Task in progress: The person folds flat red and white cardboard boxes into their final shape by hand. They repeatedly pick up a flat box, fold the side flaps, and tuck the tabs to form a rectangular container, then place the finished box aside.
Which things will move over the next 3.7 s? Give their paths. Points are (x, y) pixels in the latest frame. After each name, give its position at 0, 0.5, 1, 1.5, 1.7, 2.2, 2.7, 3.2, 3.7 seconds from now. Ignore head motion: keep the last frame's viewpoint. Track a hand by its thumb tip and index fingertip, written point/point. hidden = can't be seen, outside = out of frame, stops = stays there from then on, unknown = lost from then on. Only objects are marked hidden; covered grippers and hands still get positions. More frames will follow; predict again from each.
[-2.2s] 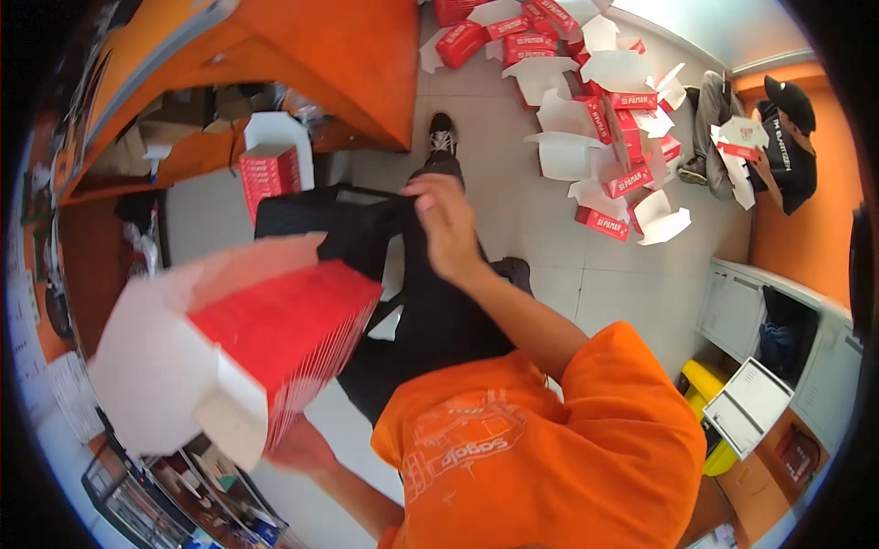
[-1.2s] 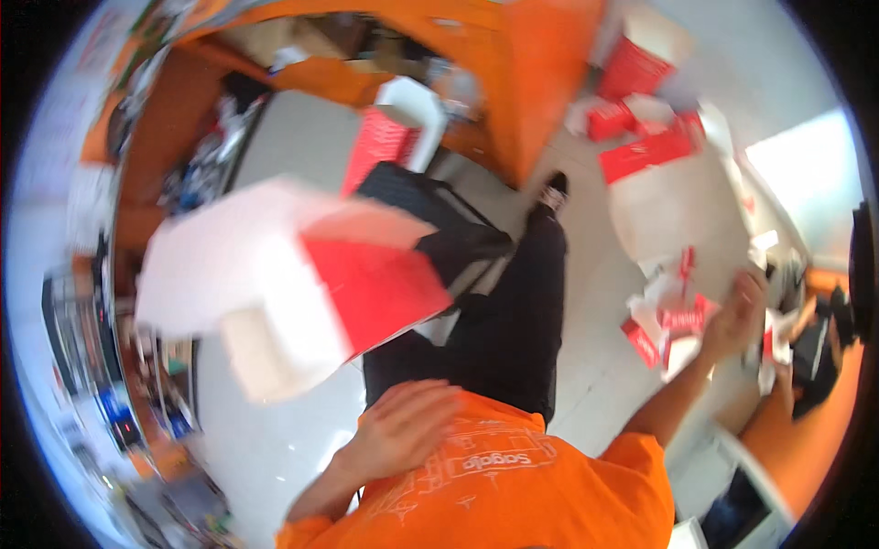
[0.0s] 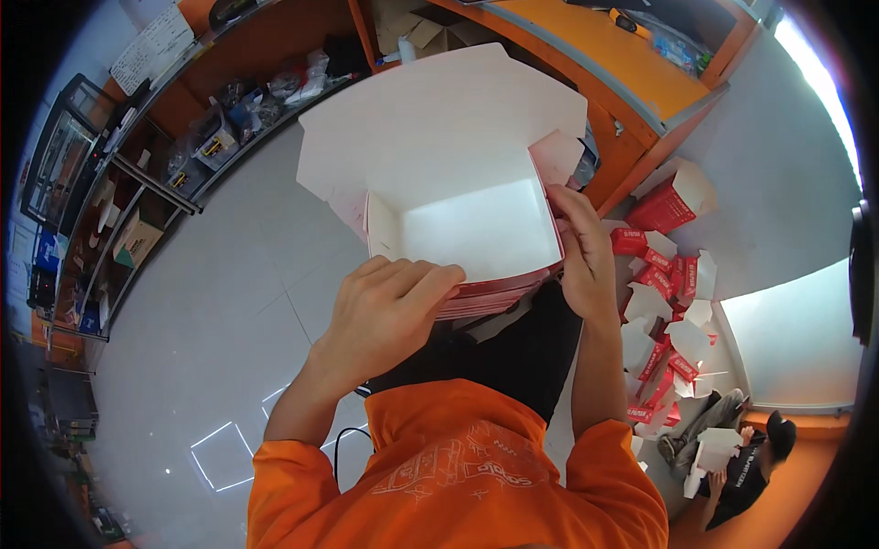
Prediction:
stack of nested red and white boxes: (464, 268) (453, 240) (449, 245) (448, 275) (446, 275) (443, 285) (409, 228) (346, 248) (333, 274)
red and white cardboard box: (456, 206) (463, 194) (469, 202) (479, 213) (477, 213) (471, 223) (486, 194) (387, 162) (367, 221)
left hand: (446, 292)/(457, 276) (501, 286)/(548, 242) (488, 298)/(533, 269) (498, 263)/(531, 248) (493, 232)/(505, 224) (490, 233)/(502, 232) (345, 198)/(338, 167) (303, 215)/(293, 189) (300, 189)/(285, 173)
right hand: (563, 225)/(549, 189) (536, 241)/(534, 192) (532, 258)/(534, 214) (527, 254)/(528, 222) (526, 243)/(529, 228) (525, 232)/(534, 233) (568, 305)/(563, 306) (615, 381)/(617, 381) (645, 385)/(654, 382)

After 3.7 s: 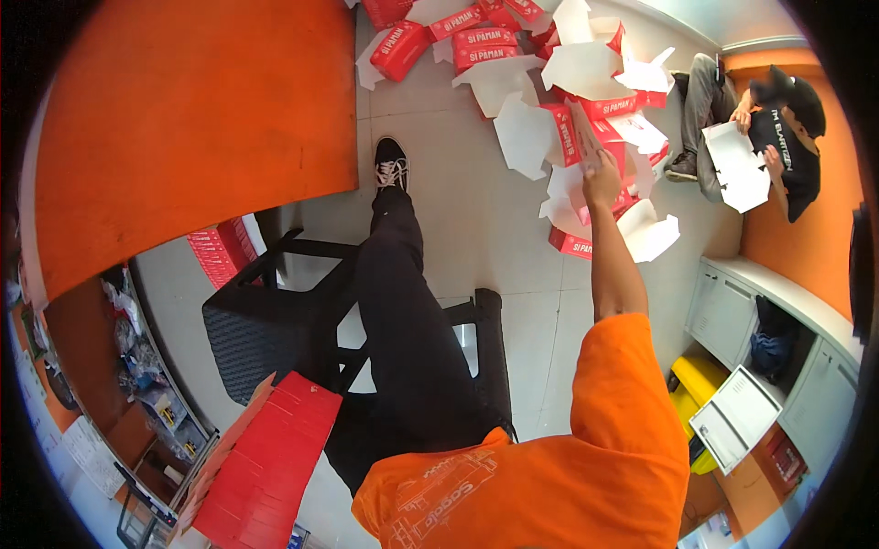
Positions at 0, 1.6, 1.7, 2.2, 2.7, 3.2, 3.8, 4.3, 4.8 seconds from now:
stack of nested red and white boxes: (268, 464) (283, 471) (287, 463) (263, 472) (258, 480) (264, 477) (277, 479) stops
red and white cardboard box: (593, 144) outside (203, 537) outside outside (225, 546) (220, 529) (227, 515) (232, 515)
left hand: (210, 534)/(199, 527) (195, 521)/(204, 505) (199, 512)/(205, 501) outside outside (306, 548)/(289, 546) (222, 529)/(213, 527) (225, 510)/(220, 507) (218, 516)/(197, 511)
right hand: (592, 165)/(599, 149) outside/(179, 543) (251, 540)/(183, 525) (259, 517)/(204, 527) (267, 513)/(222, 524) (275, 507)/(235, 510) (239, 504)/(221, 487) (226, 493)/(228, 486) (237, 522)/(213, 504)

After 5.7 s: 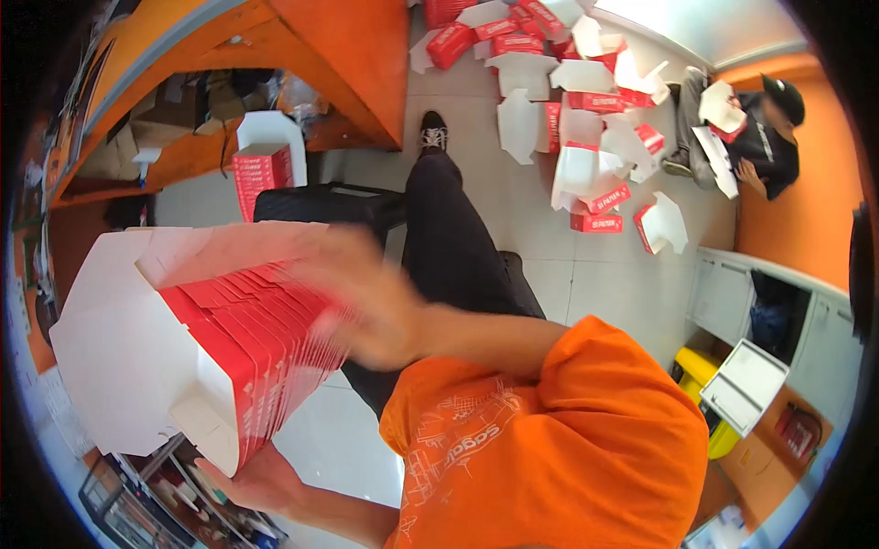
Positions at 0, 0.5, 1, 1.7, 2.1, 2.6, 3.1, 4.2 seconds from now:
stack of nested red and white boxes: (233, 343) (286, 376) (241, 348) (241, 348) (305, 390) (298, 385) (319, 351) (315, 372)
red and white cardboard box: (172, 350) (207, 445) (203, 389) hidden hidden hidden hidden hidden
red and white cardboard box: (577, 176) (578, 174) (559, 126) outside outside outside (165, 518) (172, 520)
left hand: (190, 461)/(192, 416) (211, 493)/(216, 458) (244, 479)/(202, 494) (123, 496)/(109, 460) (137, 433)/(135, 419) (188, 437)/(162, 432) (267, 411)/(219, 372) (266, 426)/(247, 385)
right hand: (323, 313)/(306, 255) (548, 195)/(557, 177) (616, 138)/(617, 128) unknown

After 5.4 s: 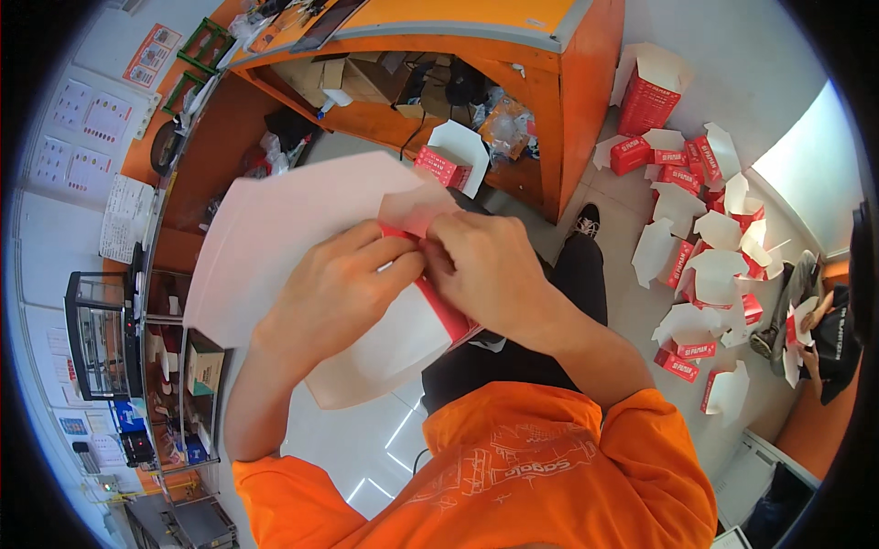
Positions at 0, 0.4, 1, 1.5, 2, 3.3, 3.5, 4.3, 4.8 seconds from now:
stack of nested red and white boxes: (412, 329) (402, 335) (397, 273) (371, 309) (372, 373) (356, 362) (356, 362) (418, 341) (447, 338)
red and white cardboard box: (350, 281) (358, 296) (352, 262) (233, 286) (224, 397) hidden hidden hidden hidden
red and white cardboard box: (714, 279) (714, 279) (714, 279) (714, 279) (705, 289) (277, 301) (312, 240) (334, 253) (342, 253)
left hand: (394, 281)/(405, 266) (405, 263)/(414, 245) (269, 340)/(270, 305) (247, 341)/(245, 321) (225, 378)/(234, 353) (319, 367)/(282, 324) (451, 322)/(454, 235) (399, 325)/(410, 287) (406, 339)/(428, 297)
right hand: (432, 243)/(441, 240) (438, 262)/(434, 256) (437, 312)/(440, 284) (661, 298)/(664, 289) (687, 316)/(691, 315) (369, 398)/(336, 381) (372, 398)/(349, 381) (452, 258)/(439, 225) (454, 266)/(439, 235)

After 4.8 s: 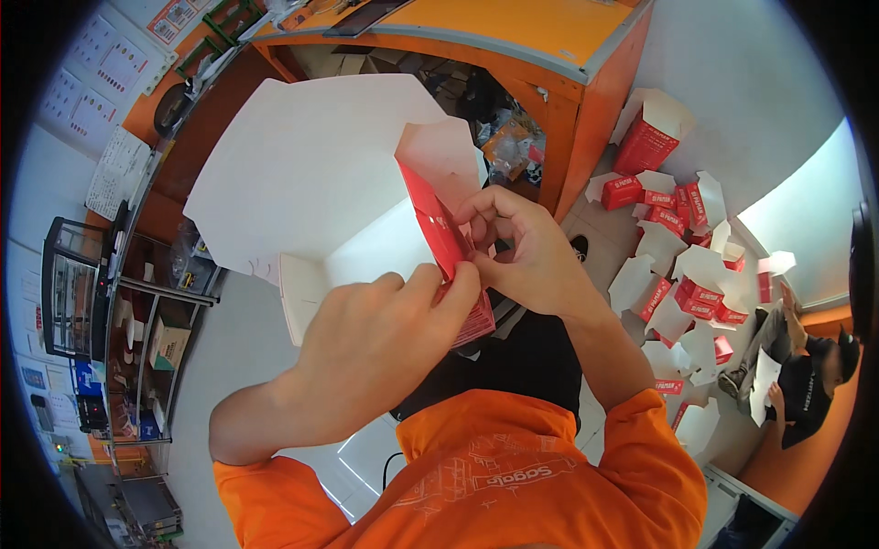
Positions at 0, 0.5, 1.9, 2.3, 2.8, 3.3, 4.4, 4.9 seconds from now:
stack of nested red and white boxes: (467, 316) (480, 328) (408, 324) (396, 329) (375, 308) (355, 295) (497, 338) (521, 328)
red and white cardboard box: (364, 226) (371, 238) (368, 270) (373, 260) (370, 261) (376, 269) hidden hidden
left hand: (416, 319)/(446, 279) (432, 335)/(463, 302) (416, 254)/(421, 247) (433, 237)/(444, 226) (287, 322)/(318, 329) (305, 346)/(331, 358) (420, 385)/(423, 379) (391, 239)/(387, 234)
right hand: (466, 258)/(457, 227) (472, 273)/(470, 257) (452, 230)/(458, 235) (450, 246)/(451, 230) (503, 232)/(447, 197) (507, 255)/(461, 199) (593, 317)/(575, 257) (633, 309)/(629, 293)

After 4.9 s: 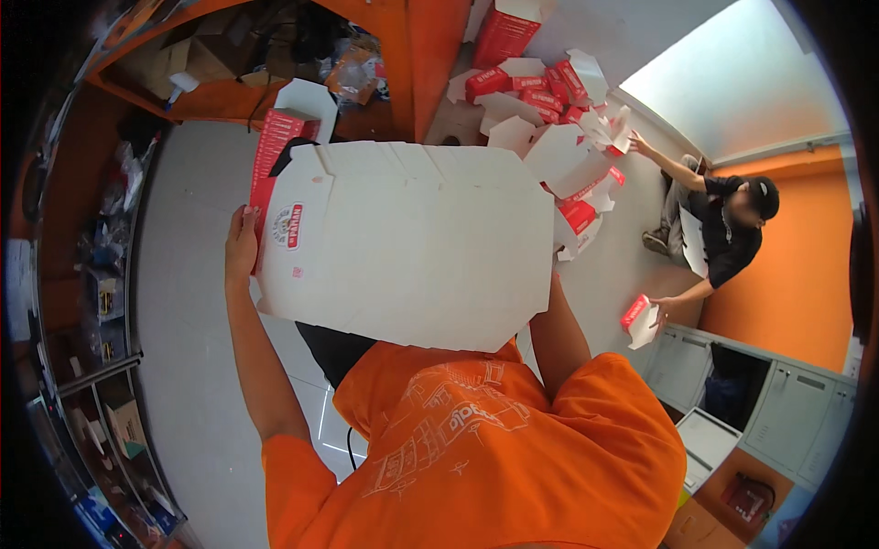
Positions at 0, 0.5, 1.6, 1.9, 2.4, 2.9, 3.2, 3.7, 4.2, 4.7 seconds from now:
right hand: (524, 189)/(513, 174) (538, 267)/(537, 255) (523, 269)/(527, 260) (519, 268)/(525, 258) (517, 264)/(520, 252) (507, 262)/(514, 251) (504, 262)/(508, 249) (501, 258)/(495, 245) (487, 248)/(490, 242) (473, 239)/(473, 233)

